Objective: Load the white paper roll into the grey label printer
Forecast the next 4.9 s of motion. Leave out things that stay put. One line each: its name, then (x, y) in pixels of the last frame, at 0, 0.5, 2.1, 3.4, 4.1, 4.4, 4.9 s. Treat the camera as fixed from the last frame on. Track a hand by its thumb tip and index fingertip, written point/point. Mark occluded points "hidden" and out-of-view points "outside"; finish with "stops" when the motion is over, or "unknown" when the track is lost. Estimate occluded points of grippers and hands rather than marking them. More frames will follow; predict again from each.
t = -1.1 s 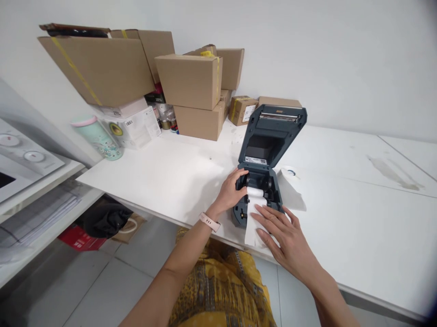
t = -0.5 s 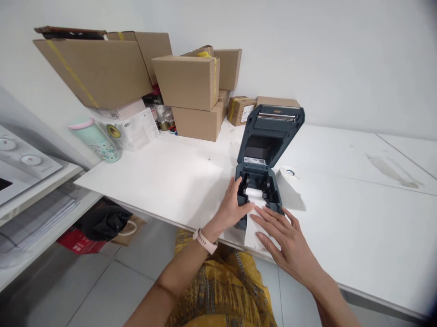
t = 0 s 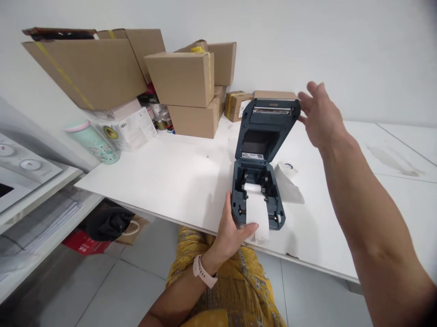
grey label printer: (260, 169) (260, 185) (258, 189) (258, 187) (259, 185) (260, 183) (258, 171)
white paper roll: (255, 200) (257, 210) (261, 233) (258, 233) (255, 197) stops
left hand: (257, 223)/(229, 190) (257, 225)/(221, 195) unknown
right hand: (318, 85)/(306, 88) (295, 194)/(286, 176) (281, 214)/(261, 196) (282, 211)/(262, 196) (271, 206)/(261, 199) (291, 218)/(276, 191) (305, 100)/(285, 95)

